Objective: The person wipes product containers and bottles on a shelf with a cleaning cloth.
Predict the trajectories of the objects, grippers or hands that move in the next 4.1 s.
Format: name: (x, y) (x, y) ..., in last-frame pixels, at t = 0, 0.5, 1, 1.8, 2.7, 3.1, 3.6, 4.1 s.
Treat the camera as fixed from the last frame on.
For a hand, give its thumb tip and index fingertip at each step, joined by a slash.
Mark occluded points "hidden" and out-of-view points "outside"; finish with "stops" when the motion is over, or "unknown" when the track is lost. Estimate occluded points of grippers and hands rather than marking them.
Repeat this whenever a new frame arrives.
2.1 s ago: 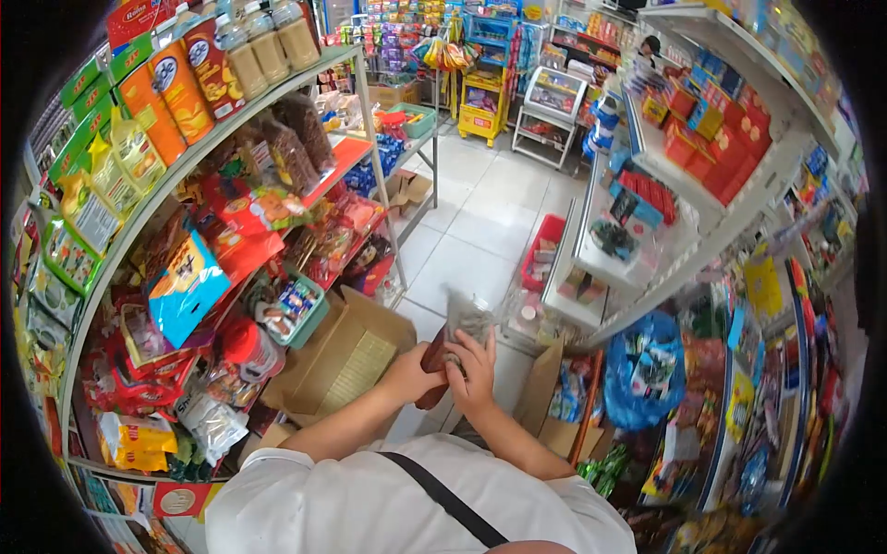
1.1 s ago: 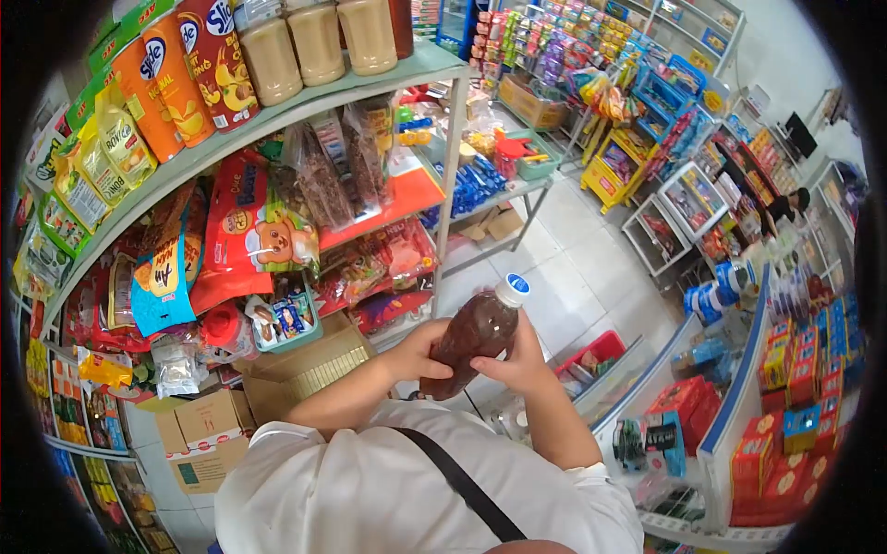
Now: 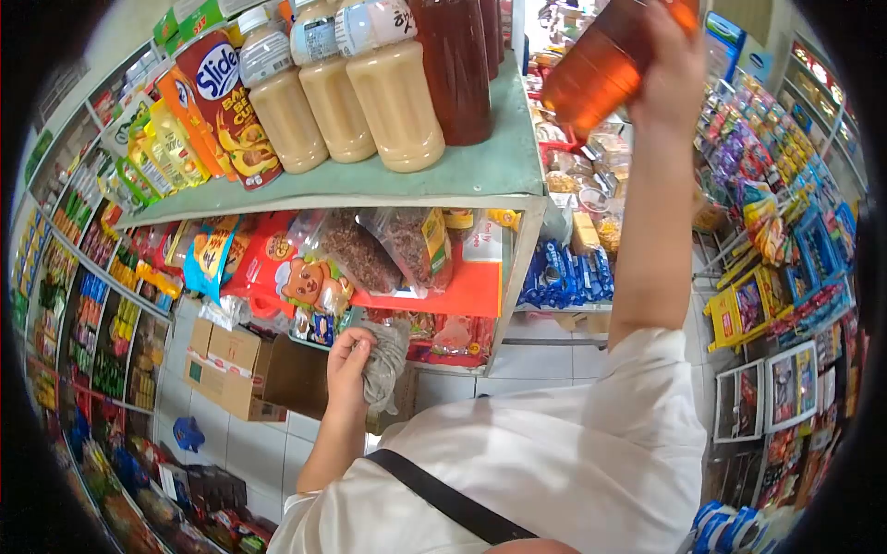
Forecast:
grey cleaning cloth: (385, 363) (362, 380) (378, 353) (366, 359) (446, 407) (479, 423) (485, 537) outside
amber bottle with white cap: (610, 58) (497, 33) (490, 33) (499, 45) stops
amber bottle with black cap: hidden hidden hidden (519, 1) (499, 356) (450, 416) (500, 495) outside
left hand: (367, 341)/(370, 343) (330, 361)/(337, 361) (346, 332)/(355, 335) (343, 350)/(346, 349) (489, 414)/(512, 365) (422, 460)/(462, 421) (453, 516)/(492, 491) outside
right hand: (667, 17)/outside outside (500, 10)/outside (520, 2)/outside (492, 382)/(522, 343) (475, 435)/(480, 418) (460, 534)/(464, 531) outside

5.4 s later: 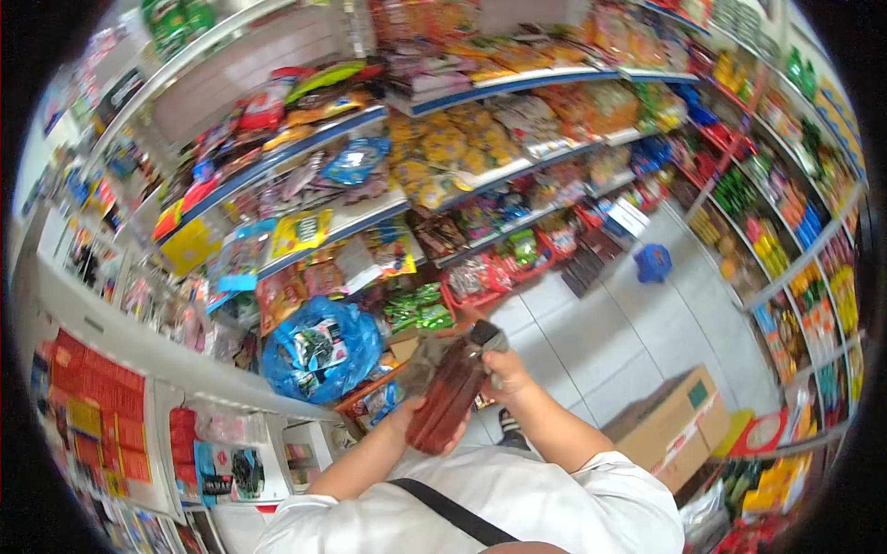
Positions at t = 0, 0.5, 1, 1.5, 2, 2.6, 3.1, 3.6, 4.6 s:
grey cleaning cloth: (427, 360) (654, 369) (741, 342) (740, 215) (733, 214) (750, 183) (740, 158) (729, 138) (717, 117)
amber bottle with black cap: (452, 389) (644, 388) (723, 363) (717, 222) (716, 212) (731, 182) (732, 178) (715, 129) (713, 139)
left hand: (420, 398)/(469, 416) (630, 418)/(626, 388) (713, 371)/(709, 368) (716, 253)/(721, 230) (722, 216)/(726, 192) (726, 177)/(728, 182) (728, 174)/(728, 176) (723, 138)/(717, 131) (708, 132)/(707, 135)
right hand: (489, 357)/(463, 311) (670, 372)/(675, 363) (758, 354)/(757, 345) (713, 235)/(740, 218) (730, 210)/(727, 208) (751, 191)/(745, 180) (743, 162)/(747, 159) (730, 137)/(725, 135) (723, 137)/(717, 124)

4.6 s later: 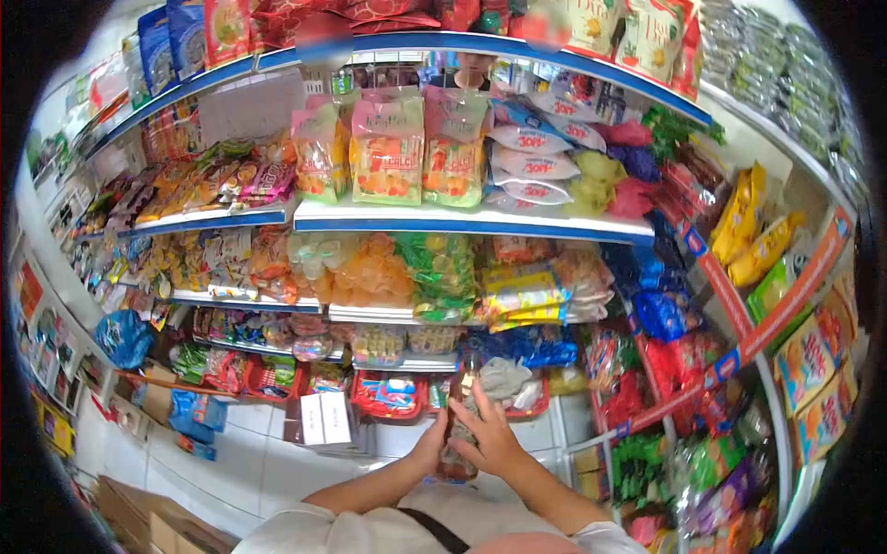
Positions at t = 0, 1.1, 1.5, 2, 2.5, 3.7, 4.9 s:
grey cleaning cloth: (499, 379) (332, 528) (245, 548) (209, 550) (298, 518) (209, 553) (152, 468)
amber bottle with black cap: (462, 420) (345, 551) outside outside outside outside (148, 479)
left hand: (443, 401)/(466, 401) (307, 531)/(374, 553) outside/(293, 541) outside outside outside (141, 492)/(155, 475)
right hand: (452, 441)/(452, 401) (352, 537)/(344, 478) outside/(235, 516) (205, 550)/(194, 539) (289, 515)/(279, 506) (192, 542)/(197, 542) (157, 480)/(143, 440)

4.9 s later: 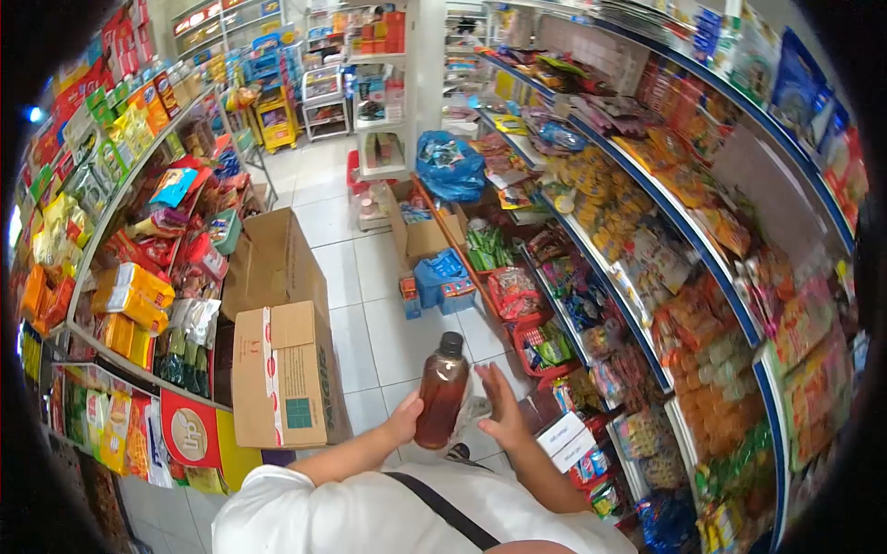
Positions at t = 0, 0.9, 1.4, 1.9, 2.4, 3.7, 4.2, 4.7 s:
grey cleaning cloth: (473, 402) (338, 222) (314, 177) (300, 122) (295, 112) (241, 128) stops
amber bottle with black cap: (441, 393) (360, 230) (326, 192) (313, 129) (297, 126) (175, 84) (155, 100) (172, 85)
left hand: (416, 401)/(448, 390) (328, 218)/(337, 227) (304, 180)/(311, 184) (295, 120)/(303, 123) (288, 113)/(291, 116) (243, 122)/(241, 130) (252, 126)/(251, 132) (246, 129)/(246, 135)
right hand: (471, 424)/(493, 363) (338, 216)/(347, 180) (312, 173)/(310, 149) (304, 108)/(299, 97) (288, 105)/(281, 92) (169, 74)/(164, 74) (150, 89)/(144, 92) (164, 77)/(157, 75)

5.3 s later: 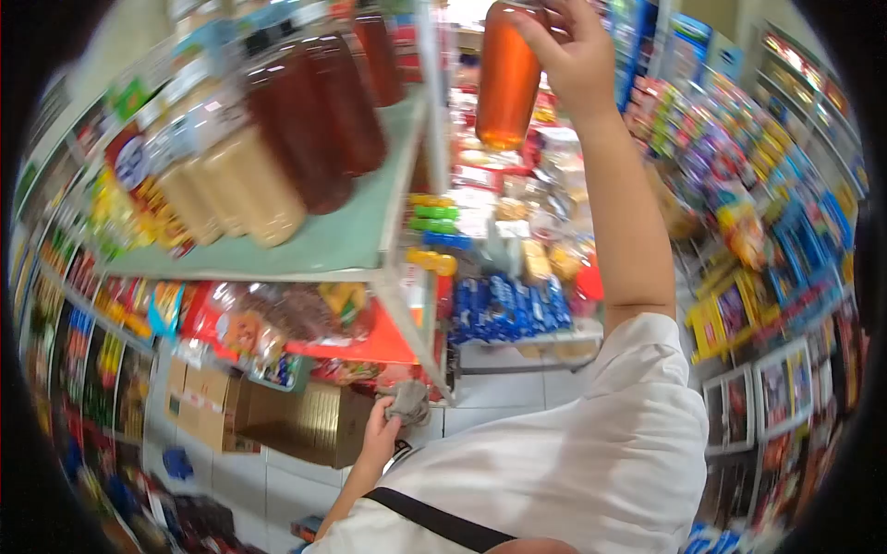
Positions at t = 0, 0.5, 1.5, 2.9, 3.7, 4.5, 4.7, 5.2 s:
grey cleaning cloth: (407, 402) (426, 447) (471, 542) outside outside outside outside outside
amber bottle with black cap: (509, 72) (500, 411) (499, 535) outside outside outside outside outside
left hand: (398, 414)/(397, 401) (464, 436)/(520, 394) (490, 520)/(500, 538) outside outside outside outside outside
right hand: (513, 20)/outside (501, 391)/(549, 328) (442, 553)/(457, 552) outside outside outside outside outside

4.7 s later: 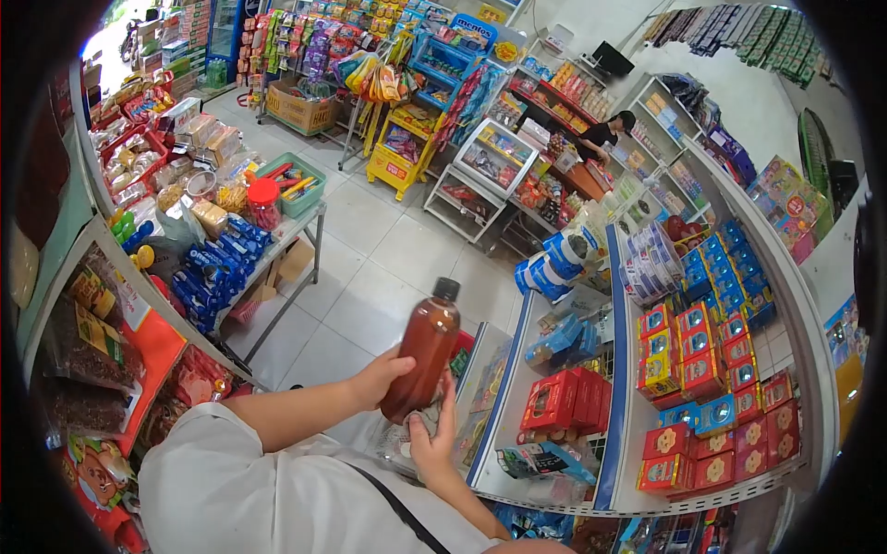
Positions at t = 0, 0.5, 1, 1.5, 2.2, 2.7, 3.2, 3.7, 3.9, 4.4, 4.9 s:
grey cleaning cloth: (424, 420) (422, 408) (405, 445) hidden hidden hidden hidden hidden hidden hidden hidden
amber bottle with black cap: (423, 353) (408, 352) (441, 395) (446, 442) (428, 407) (441, 412) (428, 423) (448, 404) (474, 400) (474, 412) (456, 400)
left hand: (415, 364)/(438, 351) (396, 364)/(430, 347) (424, 430)/(445, 371) (428, 462)/(457, 409) (419, 419)/(434, 380) (435, 422)/(436, 383) (448, 404)/(463, 382) (450, 403)/(469, 367) (451, 424)/(475, 393) (462, 429)/(479, 381) (429, 384)/(447, 387)
right hand: (411, 414)/(450, 377) (419, 399)/(439, 364) (427, 391)/(409, 385) (434, 405)/(427, 395) (455, 398)/(429, 384) (446, 410)/(468, 389) (425, 419)/(454, 392) (455, 402)/(481, 384) (480, 406)/(500, 387) (465, 424)/(493, 392) (428, 409)/(489, 379)

